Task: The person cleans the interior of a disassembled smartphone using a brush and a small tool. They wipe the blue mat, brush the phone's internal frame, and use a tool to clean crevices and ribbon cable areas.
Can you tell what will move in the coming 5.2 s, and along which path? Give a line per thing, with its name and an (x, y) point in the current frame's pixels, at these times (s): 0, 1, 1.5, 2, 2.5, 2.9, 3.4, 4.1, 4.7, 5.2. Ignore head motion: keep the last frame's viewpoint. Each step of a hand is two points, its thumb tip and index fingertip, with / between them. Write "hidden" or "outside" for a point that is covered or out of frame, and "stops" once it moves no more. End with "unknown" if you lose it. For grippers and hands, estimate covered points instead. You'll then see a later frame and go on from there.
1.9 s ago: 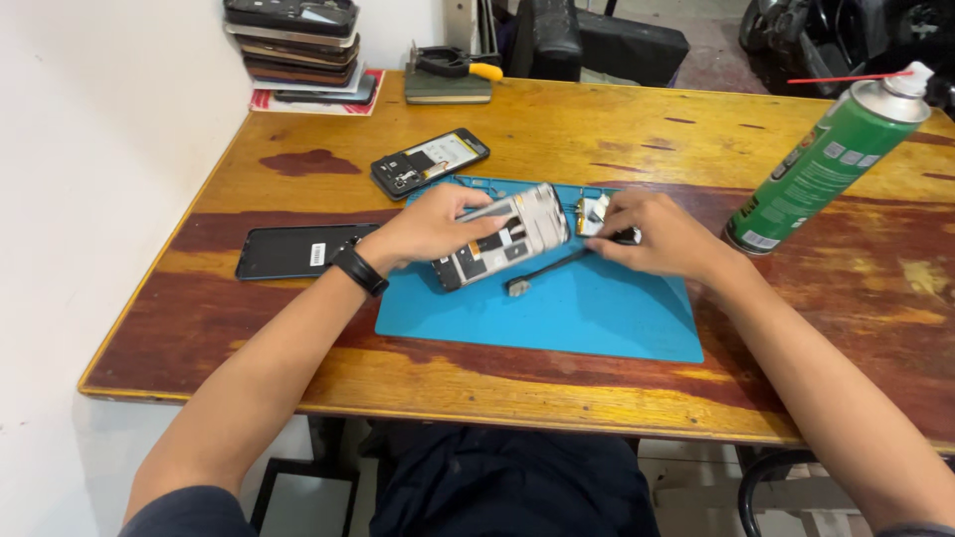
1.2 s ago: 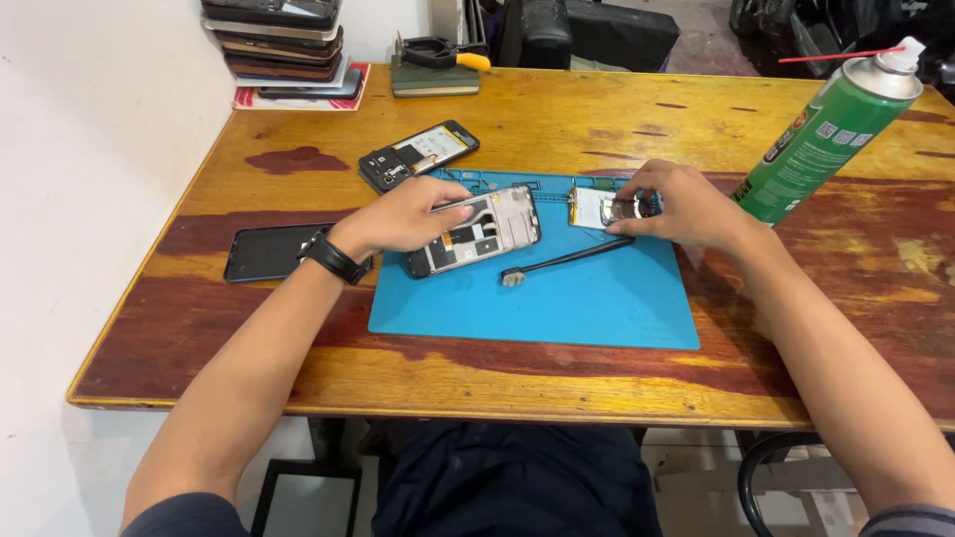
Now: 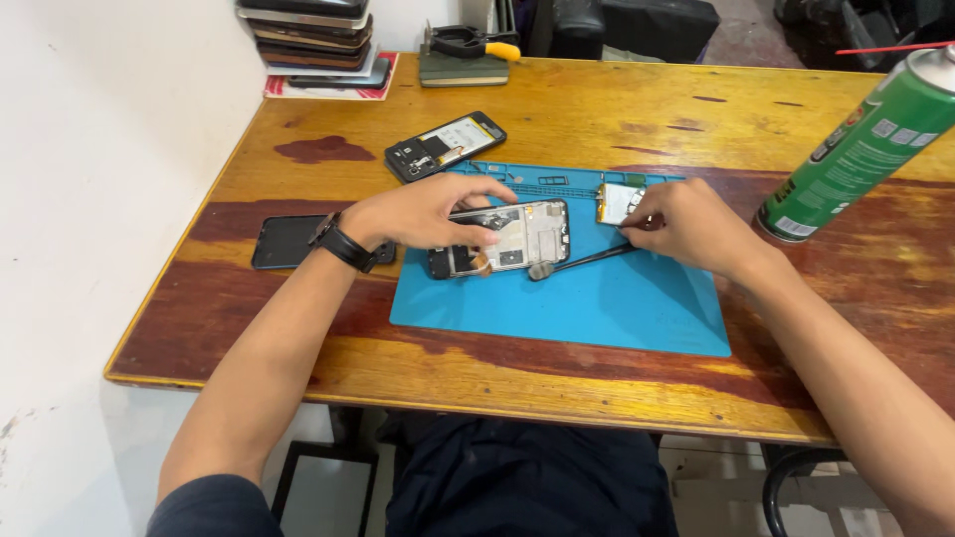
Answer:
opened phone frame with orange ribbon cables: (497, 240) (496, 246) (520, 264) (519, 259) (523, 252) (567, 295) (555, 282) (549, 295) stops
black cleaning brush: (595, 257) (599, 263) (635, 273) (638, 283) (669, 209) (675, 213) (684, 217) stops
small thin metal tool: hidden hidden hidden hidden hidden (597, 215) (565, 256) (555, 261) (556, 271) (551, 271)
left hand: (497, 247)/(517, 200) (485, 275)/(511, 194) (502, 292)/(544, 217) (510, 289)/(520, 223) (524, 288)/(514, 242) (542, 321)/(554, 272) (516, 303)/(524, 246) (541, 306)/(558, 253) (545, 261)/(553, 235) (544, 265)/(555, 238)
right hand: (629, 235)/(628, 224) (601, 281)/(596, 277) (659, 239)/(650, 236) (621, 315)/(617, 308) (674, 221)/(662, 218) (613, 218)/(610, 208) (579, 259)/(568, 251) (564, 265)/(562, 258) (572, 272)/(561, 265) (579, 275)/(556, 270)

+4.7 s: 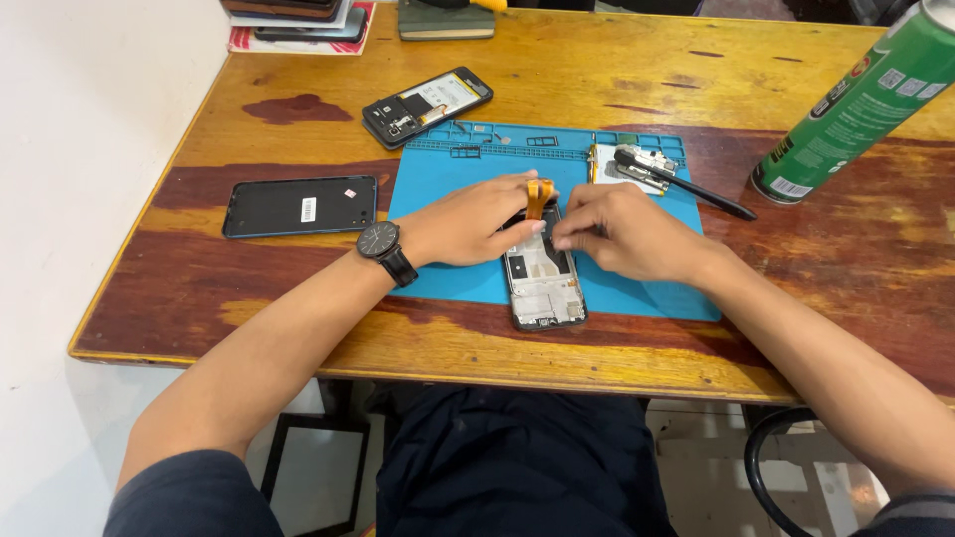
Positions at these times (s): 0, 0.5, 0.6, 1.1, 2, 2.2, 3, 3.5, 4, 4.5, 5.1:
left hand: (539, 232)/(547, 205) (538, 237)/(549, 208) (536, 236)/(548, 206) (535, 235)/(553, 194) (533, 239)/(554, 190) (529, 239)/(555, 190) (533, 228)/(545, 203) (525, 223)/(516, 196) (524, 222)/(522, 182) stops
right hand: (567, 243)/(555, 237) (574, 246)/(551, 242) (573, 244)/(549, 239) (579, 246)/(549, 242) (577, 261)/(556, 251) (570, 256)/(554, 244) (567, 228)/(559, 219) (572, 243)/(554, 227) (578, 237)/(557, 231) (579, 242)/(556, 229) (568, 235)/(555, 224)

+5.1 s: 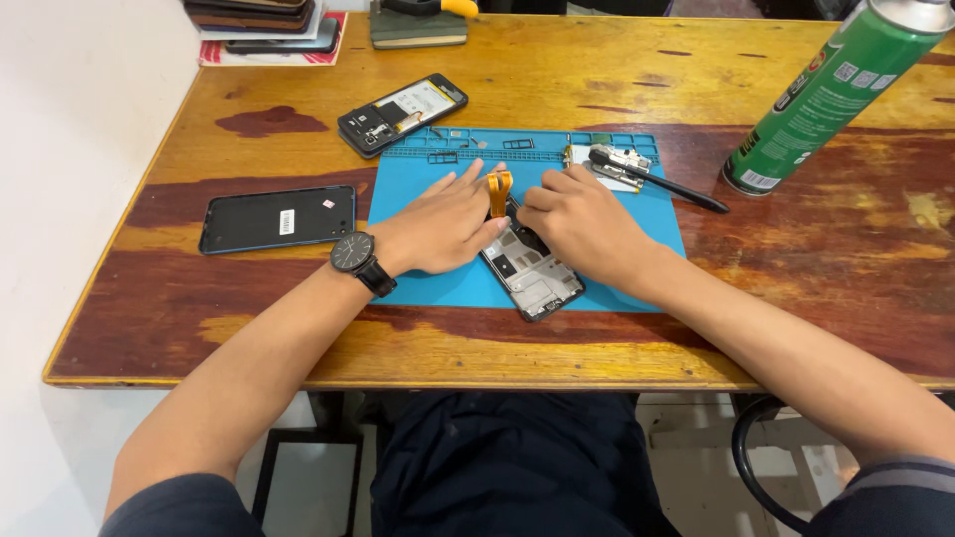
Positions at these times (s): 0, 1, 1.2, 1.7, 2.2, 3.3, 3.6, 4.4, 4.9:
right hand: (546, 235)/(533, 224) (548, 248)/(525, 235) (550, 250)/(525, 236) (557, 258)/(526, 241) (551, 247)/(524, 233) (554, 251)/(531, 240) (544, 241)/(520, 233) (552, 248)/(528, 239) (541, 243)/(519, 233)

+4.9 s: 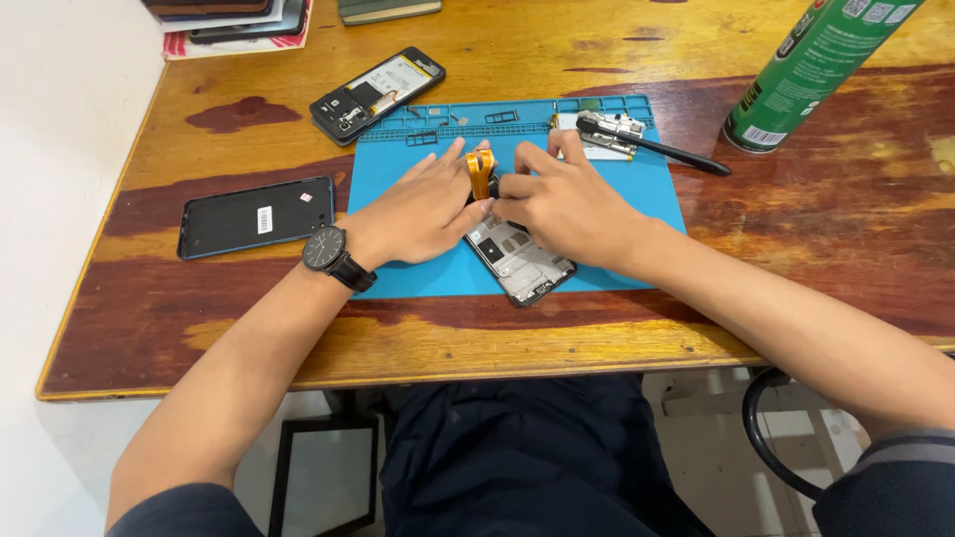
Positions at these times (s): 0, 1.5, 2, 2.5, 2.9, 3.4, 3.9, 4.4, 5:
right hand: (528, 224)/(504, 215) (538, 220)/(508, 213) (536, 225)/(518, 215) (548, 223)/(522, 216) (546, 219)/(525, 216) (538, 218)/(516, 214) (531, 221)/(518, 213) stops

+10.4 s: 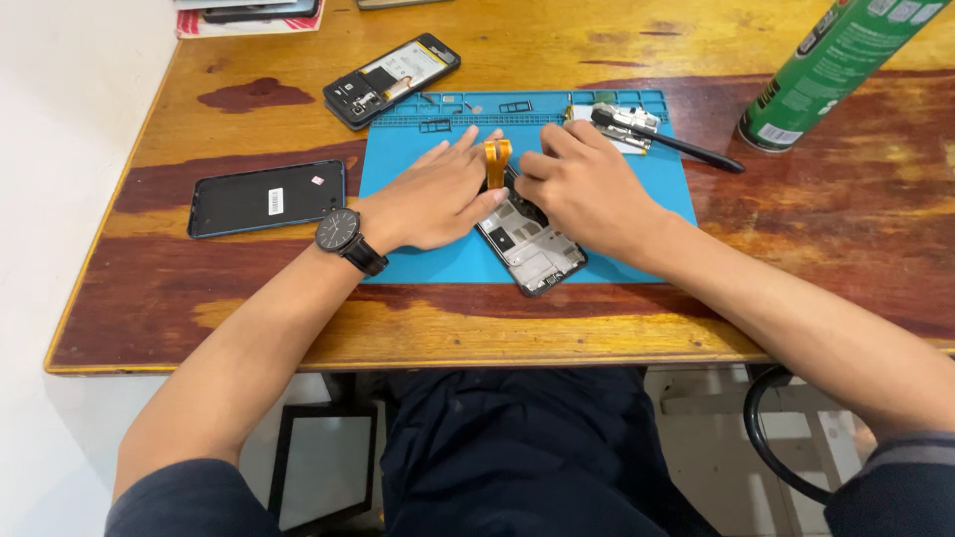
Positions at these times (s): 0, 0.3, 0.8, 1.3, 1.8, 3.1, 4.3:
black cleaning brush: (666, 142) (666, 142) (666, 142) (666, 142) (666, 142) (642, 137) (573, 216)
small thin metal tool: hidden hidden hidden hidden (526, 211) hidden (615, 172)
right hand: (539, 204)/(526, 194) (541, 204)/(521, 193) (547, 203)/(524, 195) (545, 210)/(521, 200) (558, 216)/(534, 206) (630, 159)/(607, 147) (633, 236)/(564, 207)

